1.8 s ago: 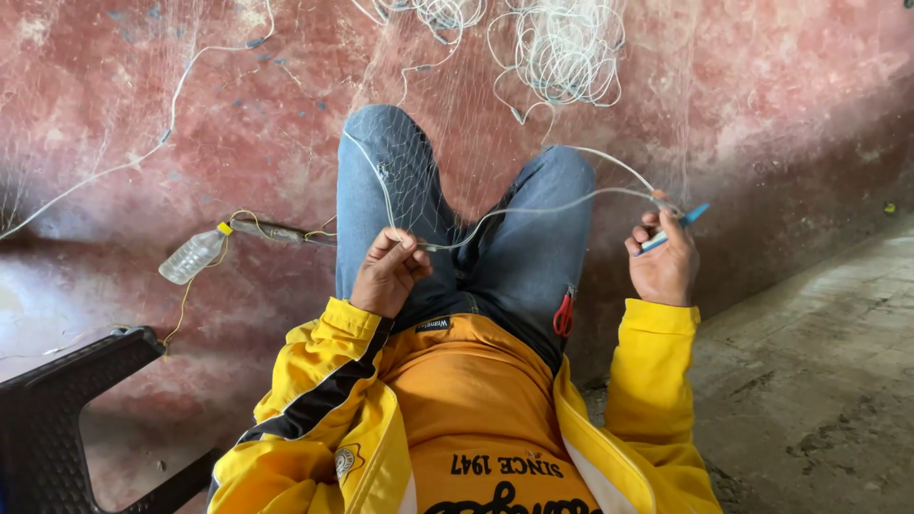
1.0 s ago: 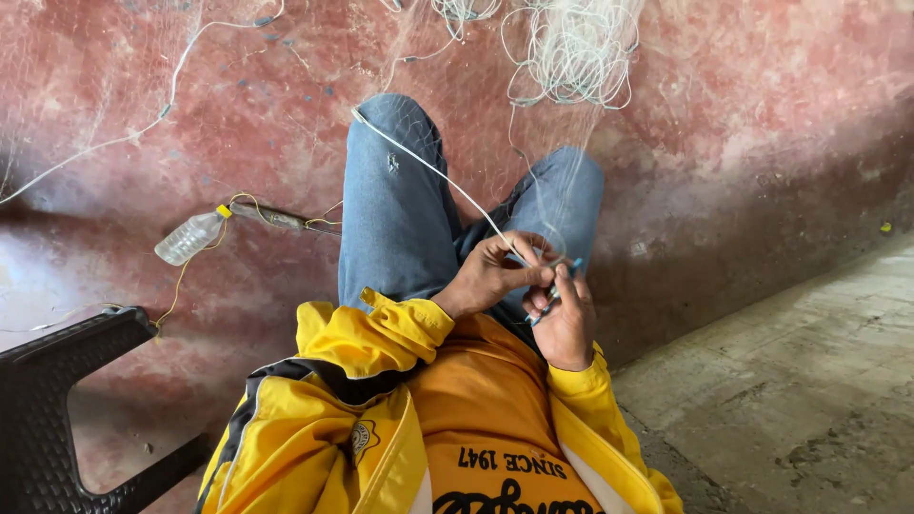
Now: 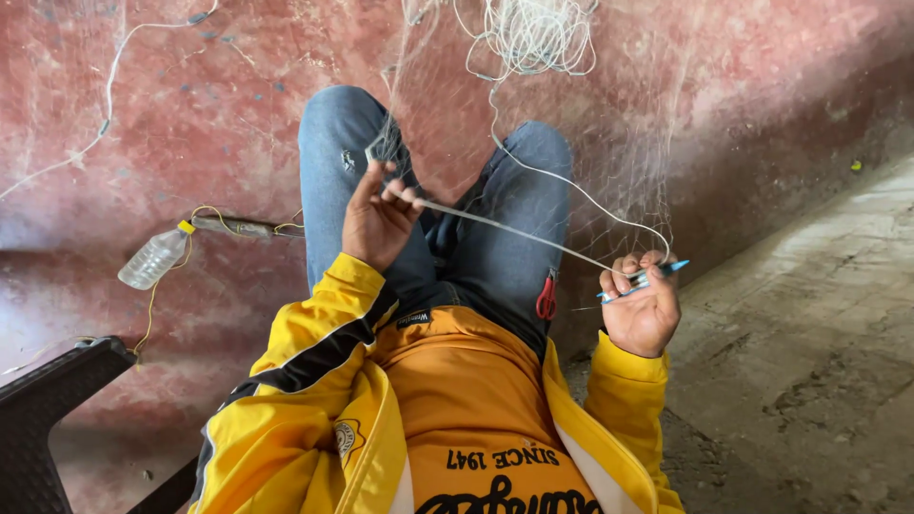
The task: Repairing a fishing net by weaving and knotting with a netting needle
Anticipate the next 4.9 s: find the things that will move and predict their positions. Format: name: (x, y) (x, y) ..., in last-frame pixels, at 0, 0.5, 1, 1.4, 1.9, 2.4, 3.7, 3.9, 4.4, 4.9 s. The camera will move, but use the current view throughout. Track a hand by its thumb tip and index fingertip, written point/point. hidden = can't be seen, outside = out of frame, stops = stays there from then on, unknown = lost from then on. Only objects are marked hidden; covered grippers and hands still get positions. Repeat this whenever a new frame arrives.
blue netting needle: (643, 281) (617, 282) (598, 285) (600, 287) (605, 287) (609, 287) (536, 295) (546, 287) (631, 276) (582, 233)
fishing net with white weighted cord: (521, 178) (482, 180) (470, 167) (475, 169) (476, 171) (481, 174) (509, 184) (526, 184) (527, 173) (462, 139)
left hand: (376, 167)/(393, 166) (325, 203)/(321, 196) (302, 240)/(297, 235) (309, 238)/(302, 244) (312, 235)/(303, 242) (314, 244)/(312, 244) (509, 273)/(502, 260) (522, 277)/(526, 254) (397, 126)/(401, 115) (256, 120)/(277, 106)
right hand: (653, 271)/(651, 265) (623, 268)/(620, 259) (598, 268)/(597, 259) (598, 267)/(596, 260) (602, 269)/(600, 262) (608, 269)/(607, 262) (530, 275)/(520, 261) (548, 266)/(544, 258) (658, 273)/(659, 262) (589, 220)/(592, 212)

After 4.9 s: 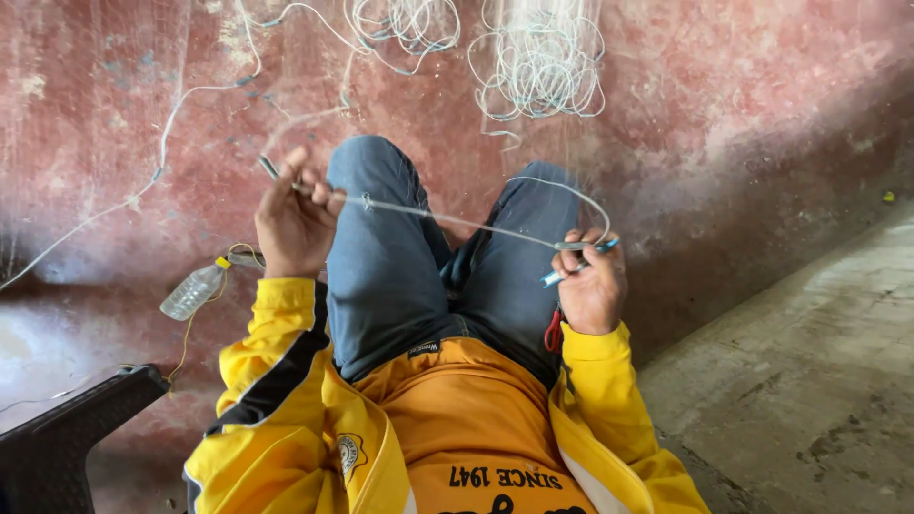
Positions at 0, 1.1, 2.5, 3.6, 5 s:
blue netting needle: (580, 263) (609, 287) (561, 308) (547, 302) (537, 252)
fishing net with white weighted cord: (464, 178) (475, 193) (467, 173) (511, 81) (446, 51)
left hand: (285, 166)/(304, 154) (332, 233)/(333, 228) (339, 153)/(336, 150) outside outside
right hand: (586, 250)/(589, 243) (621, 274)/(623, 267) (560, 300)/(560, 290) (524, 322)/(538, 314) (526, 244)/(529, 239)

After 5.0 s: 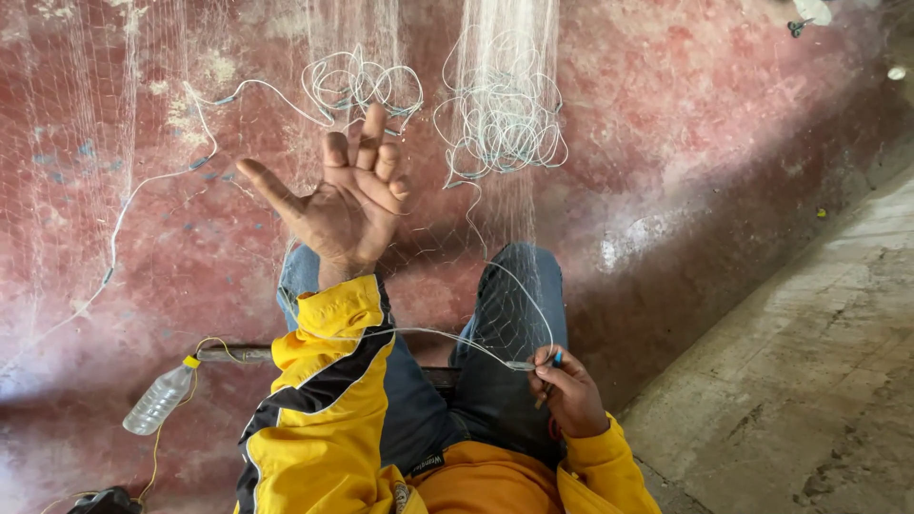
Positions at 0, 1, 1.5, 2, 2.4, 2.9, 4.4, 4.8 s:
blue netting needle: (550, 377) (547, 374) (564, 386) hidden hidden hidden hidden (550, 288)
red-handled scissors: (558, 423) (558, 423) (558, 423) (555, 411) (564, 436) (520, 274) (460, 167) (520, 266)
fishing net with white weighted cord: (450, 214) (456, 213) (421, 133) (407, 133) (387, 140) (390, 138) (363, 129) (368, 123)
left hand: (244, 169)/(335, 147) (250, 167)/(347, 181) (256, 161)/(348, 192) (255, 160)/(348, 190) (248, 168)/(340, 194) (268, 164)/(350, 214) (293, 162)/(364, 213) (262, 155)/(344, 174)
right hand: (537, 368)/(539, 363) (534, 362)/(529, 362) (548, 389)/(552, 382) (547, 424)/(558, 398) (556, 466)/(554, 447) (499, 294)/(513, 258) (464, 177)/(458, 150) (509, 300)/(521, 253)

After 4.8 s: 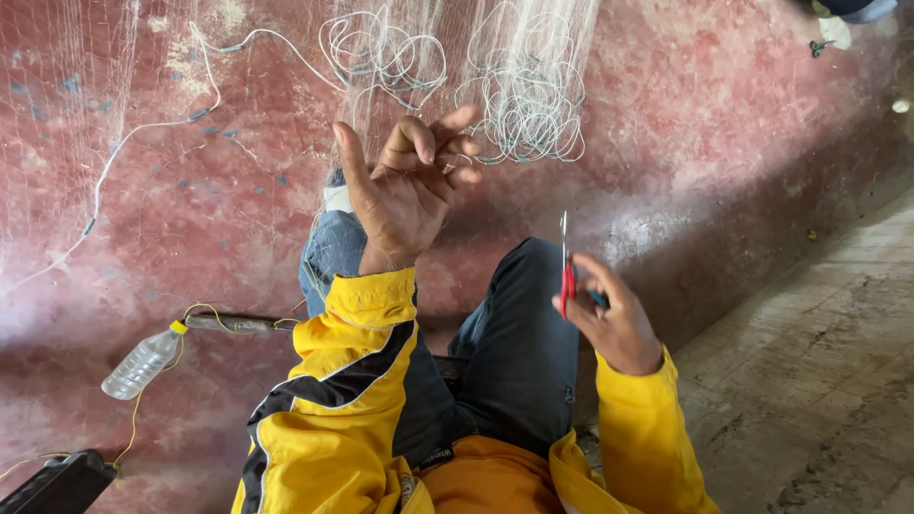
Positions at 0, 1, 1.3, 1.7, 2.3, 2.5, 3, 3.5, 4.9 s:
blue netting needle: (598, 298) hidden hidden hidden hidden hidden (497, 118) (515, 125) (645, 76)
red-handled scissors: (566, 271) (570, 432) (573, 427) (565, 420) (572, 469) (572, 469) hidden hidden hidden
fishing net with white weighted cord: (457, 107) (473, 134) (467, 143) (458, 143) (447, 136) (449, 108) (459, 85) (471, 77) (501, 78)
left hand: (334, 130)/(421, 161) (345, 132)/(409, 154) (340, 135)/(404, 159) (368, 129)/(420, 98) (412, 133)/(420, 136) (412, 129)/(421, 125) (418, 115)/(429, 117) (452, 114)/(470, 118) (506, 120)/(495, 119)
right hand: (553, 306)/(570, 259) (570, 462)/(575, 415) (573, 443)/(575, 399) (561, 431)/(574, 390) (596, 371)/(576, 347) (575, 252)/(545, 243) (487, 116)/(481, 107) (507, 125)/(510, 115) (676, 59)/(671, 62)

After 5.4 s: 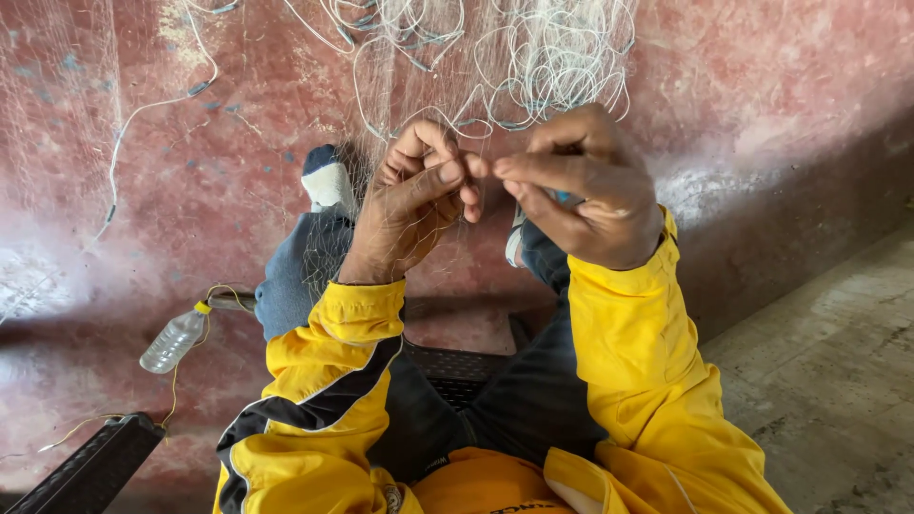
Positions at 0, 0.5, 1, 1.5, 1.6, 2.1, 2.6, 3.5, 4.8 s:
blue netting needle: (563, 193) (557, 209) (540, 215) (598, 200) (605, 203) (589, 174) (614, 189) (551, 168) (525, 193)
fishing net with white weighted cord: (464, 107) (444, 107) (444, 107) (437, 107) (437, 107) (451, 98) (450, 97) (444, 99) (434, 108)
left hand: (460, 169)/(448, 164) (439, 156)/(441, 157) (443, 152)/(441, 161) (446, 157)/(431, 156) (449, 158)/(431, 157) (435, 144)/(420, 141) (393, 134)/(413, 135) (438, 152)/(432, 145) (463, 165)/(439, 157)
right hand: (512, 169)/(511, 165) (476, 188)/(479, 179) (466, 177)/(465, 183) (541, 229)/(543, 213) (554, 242)/(557, 225) (522, 192)/(564, 162) (549, 220)/(591, 184) (503, 156)/(494, 157) (489, 155)/(488, 156)

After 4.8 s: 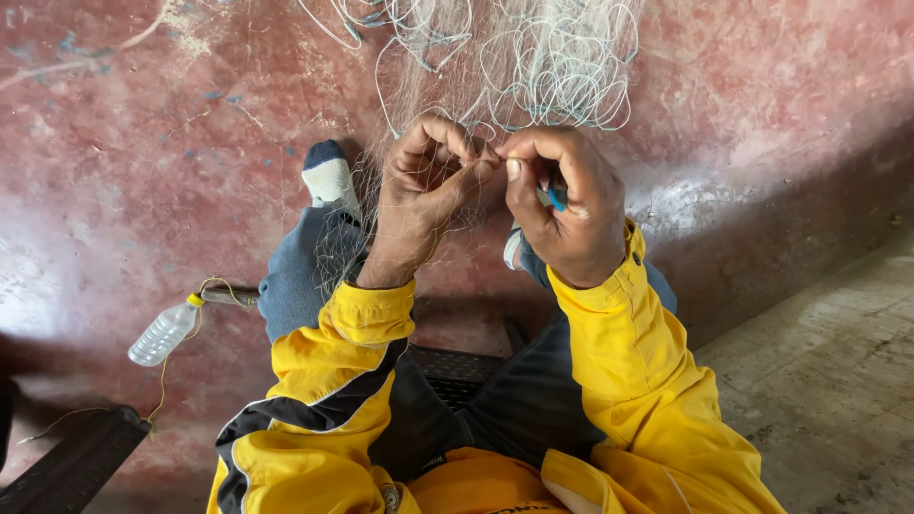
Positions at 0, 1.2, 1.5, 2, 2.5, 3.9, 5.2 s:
blue netting needle: (553, 196) (542, 229) (527, 320) (513, 350) (463, 374) (414, 254) (498, 510)
fishing net with white weighted cord: (464, 107) (450, 100) (455, 103) (456, 110) (394, 139) (356, 151) (413, 180)
left hand: (487, 165)/(464, 156) (459, 151)/(437, 151) (469, 155)/(448, 155) (492, 189)/(471, 165) (386, 187)/(432, 195) (385, 164)/(412, 209) (464, 281)/(458, 258)
right hand: (518, 156)/(517, 157) (489, 203)/(480, 193) (460, 304)/(443, 295) (445, 330)/(419, 319) (465, 396)/(434, 281) (420, 254)/(395, 221) outside/(429, 451)

